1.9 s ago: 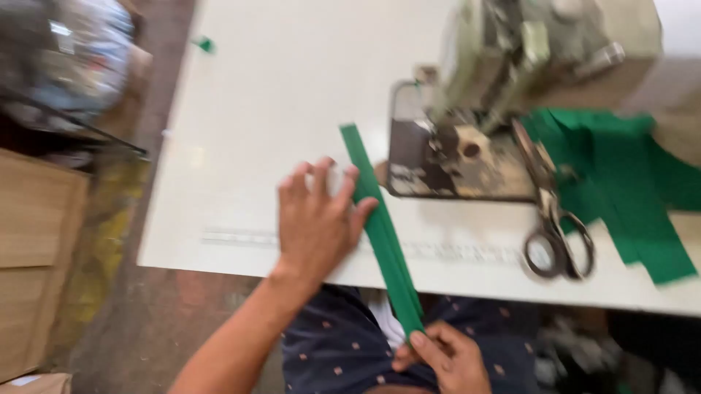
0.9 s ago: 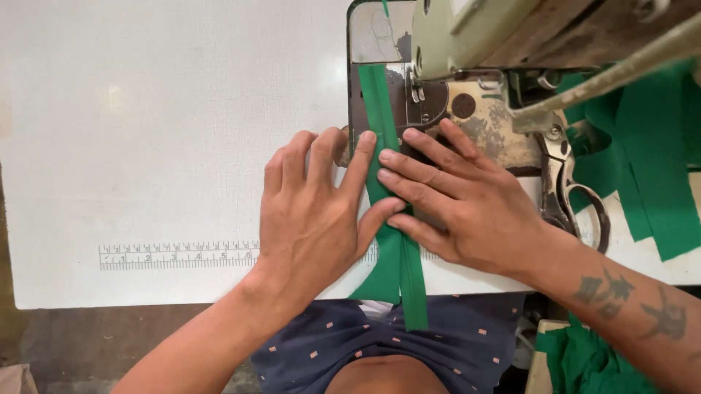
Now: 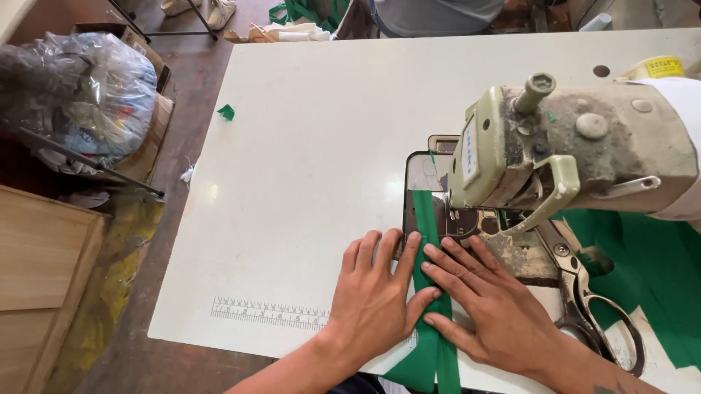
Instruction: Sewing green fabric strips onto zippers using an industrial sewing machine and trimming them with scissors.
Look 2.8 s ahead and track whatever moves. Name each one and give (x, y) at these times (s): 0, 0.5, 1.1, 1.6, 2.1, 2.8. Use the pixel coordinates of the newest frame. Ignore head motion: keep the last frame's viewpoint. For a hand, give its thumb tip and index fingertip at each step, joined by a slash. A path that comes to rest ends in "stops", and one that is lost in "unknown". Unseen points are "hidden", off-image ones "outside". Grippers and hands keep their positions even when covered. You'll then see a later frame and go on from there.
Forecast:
green zipper with fabric strip: (432, 293) (443, 297) (444, 297) (449, 294) (456, 277) (452, 272)
left hand: (438, 288)/(415, 235) (444, 298)/(430, 244) (452, 311)/(436, 260) (456, 308)/(444, 252) (459, 278)/(449, 228) (459, 273)/(451, 224)
right hand: (427, 317)/(420, 263) (433, 331)/(431, 270) (433, 332)/(438, 274) (435, 324)/(440, 263) (445, 294)/(447, 240) (445, 289)/(449, 236)

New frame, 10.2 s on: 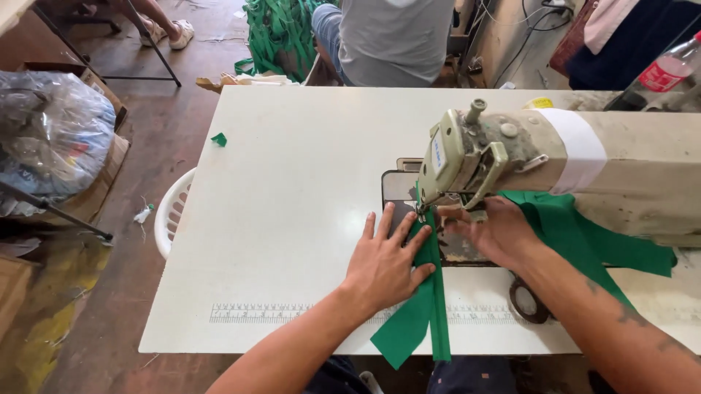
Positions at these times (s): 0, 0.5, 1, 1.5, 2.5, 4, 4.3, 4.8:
green zipper with fabric strip: (428, 266) (431, 272) (431, 266) (433, 271) (431, 276) (431, 263) (428, 242) (430, 233)
left hand: (437, 268)/(429, 225) (430, 266)/(419, 222) (418, 350)/(403, 334) (460, 388)/(443, 380) (414, 270)/(420, 250) (443, 306)/(428, 263) (436, 279)/(423, 238) (438, 277)/(429, 253)
right hand: (464, 199)/(443, 193) (521, 282)/(516, 262) outside/(451, 346) (436, 347)/(433, 363) (448, 385)/outside (430, 322)/(431, 281) (430, 295)/(429, 256) (433, 299)/(430, 268)

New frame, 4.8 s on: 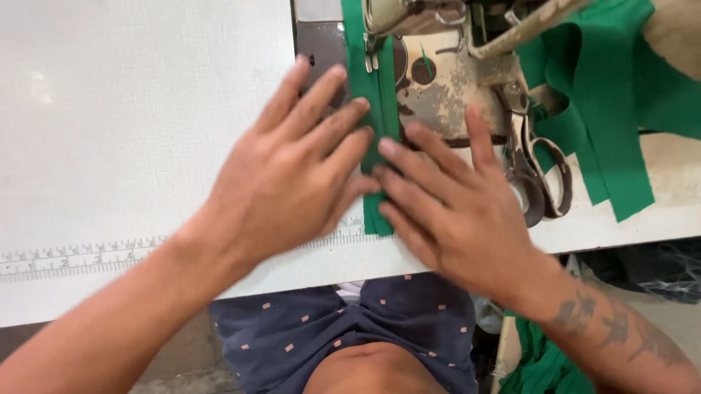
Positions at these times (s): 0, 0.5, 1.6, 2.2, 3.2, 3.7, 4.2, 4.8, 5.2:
left hand: (384, 173)/(373, 131) (361, 189)/(368, 154) (353, 206)/(377, 177) (354, 205)/(376, 181) (365, 252)/(378, 220) (375, 252)/(368, 218) (371, 252)/(357, 227) (365, 247)/(355, 227) (379, 199)/(376, 164)
right hand: (376, 206)/(371, 162) (375, 253)/(380, 230) (383, 226)/(391, 238) (388, 218)/(394, 232) (399, 216)/(404, 224) (390, 216)/(391, 225) (381, 226)/(382, 231) (381, 219)/(389, 238) (364, 247)/(386, 233)

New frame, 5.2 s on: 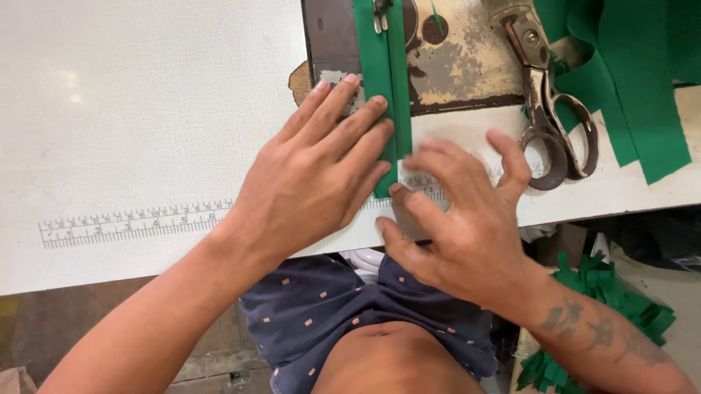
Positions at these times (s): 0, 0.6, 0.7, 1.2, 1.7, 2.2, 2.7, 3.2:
green zipper with fabric strip: (382, 55) (382, 57) (381, 52) (378, 19) (375, 11) (377, 6) outside outside
left hand: (392, 163)/(387, 128) (394, 172)/(383, 136) (394, 172)/(383, 137) (388, 139)/(379, 96) (390, 122)/(374, 96) (370, 107)/(381, 83) outside outside
right hand: (378, 213)/(399, 198) (376, 261)/(414, 196) (379, 262)/(411, 192) (386, 223)/(408, 161) (402, 156)/(392, 92) (379, 182)/(387, 119) (388, 171)/(384, 113) (377, 162)/(380, 108)

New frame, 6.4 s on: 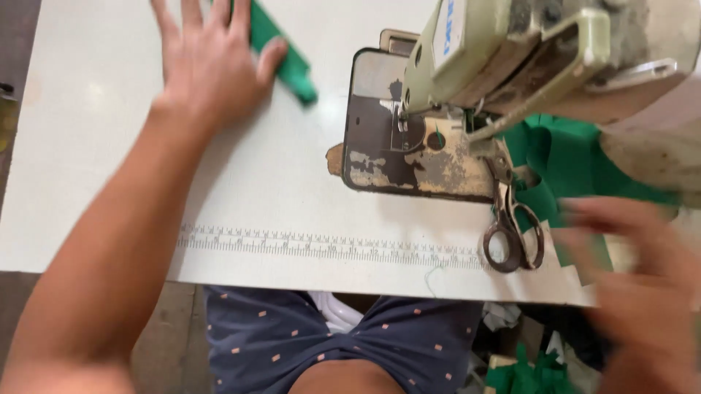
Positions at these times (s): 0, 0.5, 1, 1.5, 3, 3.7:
green zipper with fabric strip: hidden (197, 184) (200, 176) (322, 187) (366, 242) (344, 216)
large metal scissors: (503, 188) (515, 209) (446, 316) (503, 261) (530, 223) (530, 223)
folded green fabric piece: hidden hidden hidden hidden (461, 296) (438, 318)
right hand: (600, 234)/(612, 203) (522, 266)/(541, 218) (543, 354)/(464, 305) (515, 316)/(514, 279) (489, 302)/(511, 282) (467, 308)/(464, 300)

